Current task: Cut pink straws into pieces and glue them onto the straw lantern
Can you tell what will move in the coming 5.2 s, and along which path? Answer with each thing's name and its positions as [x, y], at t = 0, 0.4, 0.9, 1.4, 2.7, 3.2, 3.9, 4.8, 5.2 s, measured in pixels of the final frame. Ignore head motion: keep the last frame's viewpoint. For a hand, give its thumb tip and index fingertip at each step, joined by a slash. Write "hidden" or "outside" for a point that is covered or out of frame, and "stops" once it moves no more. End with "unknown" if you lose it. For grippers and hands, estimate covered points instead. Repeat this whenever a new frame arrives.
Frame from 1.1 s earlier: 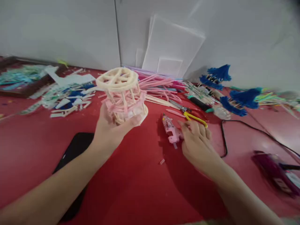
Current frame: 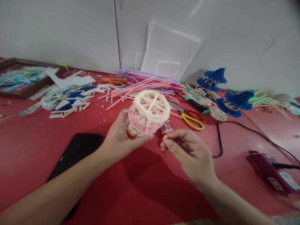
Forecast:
cream and pink straw lantern: [148, 114] [154, 120] [157, 125] [158, 125] [150, 124] [148, 123] [146, 122] [142, 113] [142, 113]
short pink straw lengths: [176, 115] [176, 115] [176, 115] [176, 115] [176, 115] [176, 115] [174, 114] [176, 121] [164, 142]
left hand: [151, 135]/[139, 116] [148, 138]/[142, 113] [151, 141]/[145, 112] [151, 143]/[146, 114] [148, 145]/[150, 126] unknown
right hand: [166, 141]/[169, 139] [163, 142]/[173, 141] [164, 141]/[172, 140] [163, 141]/[171, 140] [160, 137]/[159, 136] [172, 136]/[166, 133] [186, 120]/[183, 116] [174, 120]/[170, 123] [160, 149]/[157, 147]

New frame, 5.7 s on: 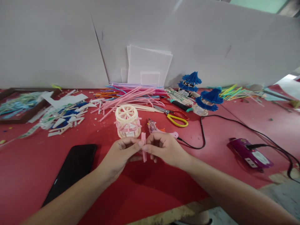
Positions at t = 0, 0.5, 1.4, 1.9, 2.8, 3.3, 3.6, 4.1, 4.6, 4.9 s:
pink hot glue gun: [157, 129] [157, 129] [157, 129] [157, 129] [157, 129] [159, 135] [181, 136] [194, 126] [197, 128] [197, 128]
short pink straw lengths: [144, 147] [145, 146] [134, 138] [133, 136] [138, 139] [135, 139] [142, 153] [143, 152] [142, 153] [141, 154]
left hand: [145, 141]/[143, 147] [148, 145]/[146, 151] [143, 142]/[142, 142] [139, 138]/[137, 139] [141, 140]/[146, 141] [138, 139]/[140, 147] [143, 148]/[149, 146] [149, 148]/[145, 151] [149, 146]/[143, 154] [148, 146]/[145, 154]
right hand: [140, 149]/[148, 148] [143, 148]/[141, 140] [146, 147]/[148, 154] [142, 147]/[138, 154] [145, 150]/[145, 157] [173, 139]/[163, 133] [194, 143]/[186, 137] [189, 141]/[186, 131] [145, 145]/[143, 143] [143, 145]/[140, 142]

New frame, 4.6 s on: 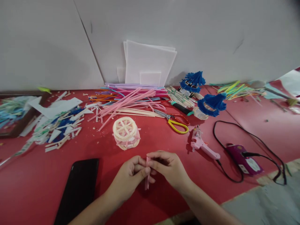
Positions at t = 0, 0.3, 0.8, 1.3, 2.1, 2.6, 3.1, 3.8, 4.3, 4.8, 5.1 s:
yellow and red handled scissors: [171, 119] [171, 119] [171, 119] [171, 119] [172, 119] [180, 114] [175, 129] [165, 155] [161, 157] [180, 183] [182, 183]
short pink straw lengths: [147, 173] [146, 174] [146, 179] [141, 162] [127, 155] [127, 155] [127, 155] [127, 155] [127, 155] [142, 175] [143, 174]
left hand: [154, 167]/[148, 170] [153, 167]/[149, 169] [154, 172]/[149, 176] [141, 162]/[144, 167] [128, 153]/[129, 158] [128, 153]/[129, 159] [129, 152]/[128, 157] [129, 153]/[128, 157] [129, 153]/[128, 158] [145, 169]/[143, 183] [146, 169]/[144, 180]
right hand: [149, 162]/[147, 157] [147, 163]/[144, 158] [152, 163]/[148, 167] [153, 143]/[150, 142] [181, 125]/[178, 121] [181, 119]/[187, 117] unknown

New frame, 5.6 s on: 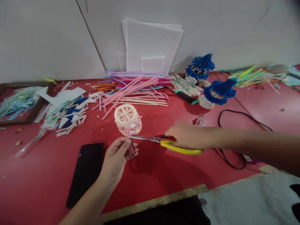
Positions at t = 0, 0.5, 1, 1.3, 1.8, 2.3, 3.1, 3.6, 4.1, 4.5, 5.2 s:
yellow and red handled scissors: [162, 141] [160, 139] [160, 137] [168, 148] [176, 160] [179, 164] [160, 117] stops
short pink straw lengths: [129, 141] [128, 140] [128, 139] [133, 148] [140, 157] [143, 165] [143, 152] [139, 150] [139, 149] stops
left hand: [134, 139]/[129, 141] [131, 138]/[127, 140] [132, 138]/[129, 141] [136, 144]/[135, 149] [143, 152]/[143, 161] [148, 154]/[146, 160] [147, 148]/[143, 158] [142, 145]/[140, 156] [141, 143]/[139, 153] stops
right hand: [167, 143]/[172, 145] [164, 141]/[172, 144] [164, 140]/[172, 142] [173, 151]/[179, 156] [181, 161]/[186, 168] [186, 166]/[190, 174] [165, 123]/[168, 120] [148, 134]/[139, 131] [146, 134]/[142, 135] [143, 132]/[139, 132] [141, 131]/[137, 131]

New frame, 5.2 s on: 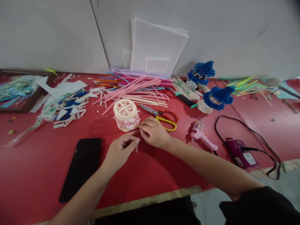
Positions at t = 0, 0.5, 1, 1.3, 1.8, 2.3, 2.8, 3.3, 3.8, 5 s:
short pink straw lengths: [137, 145] [141, 144] [143, 149] [142, 153] [143, 155] [144, 174] [146, 178] [143, 139] [142, 143] [146, 153]
small pink straw piece: hidden [144, 136] [144, 144] hidden hidden hidden hidden hidden hidden hidden
left hand: [139, 140]/[138, 149] [142, 136]/[143, 141] [145, 142]/[144, 148] [146, 145]/[144, 154] [147, 148]/[145, 154] [154, 167]/[146, 175] [158, 171]/[154, 178] [147, 145]/[141, 141] [148, 150]/[140, 145] [148, 161]/[148, 153]
right hand: [140, 129]/[136, 128] [151, 144]/[144, 143] [149, 151]/[141, 152] [145, 157]/[145, 146] [147, 155]/[143, 147] [151, 166]/[148, 167] [160, 171]/[160, 177] [151, 145]/[154, 151] [150, 147]/[151, 146] [169, 121]/[168, 117]

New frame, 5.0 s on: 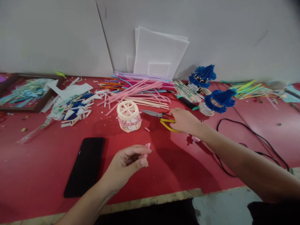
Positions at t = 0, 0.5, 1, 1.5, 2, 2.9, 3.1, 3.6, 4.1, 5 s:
yellow and red handled scissors: [163, 117] [190, 167] [186, 169] [182, 170] [183, 172] [164, 125] stops
short pink straw lengths: [147, 152] [142, 147] [145, 151] [147, 156] [148, 156] [144, 154] [147, 157] [149, 168] [146, 159] [141, 142]
left hand: [148, 159]/[149, 152] [144, 153]/[145, 145] [145, 158]/[148, 151] [148, 164]/[150, 155] [150, 166]/[152, 155] [147, 159]/[146, 144] [149, 162]/[150, 147] [151, 175]/[158, 163] [148, 160]/[147, 142] [139, 141]/[140, 143]
right hand: [171, 122]/[170, 118] [187, 173]/[197, 168] unknown

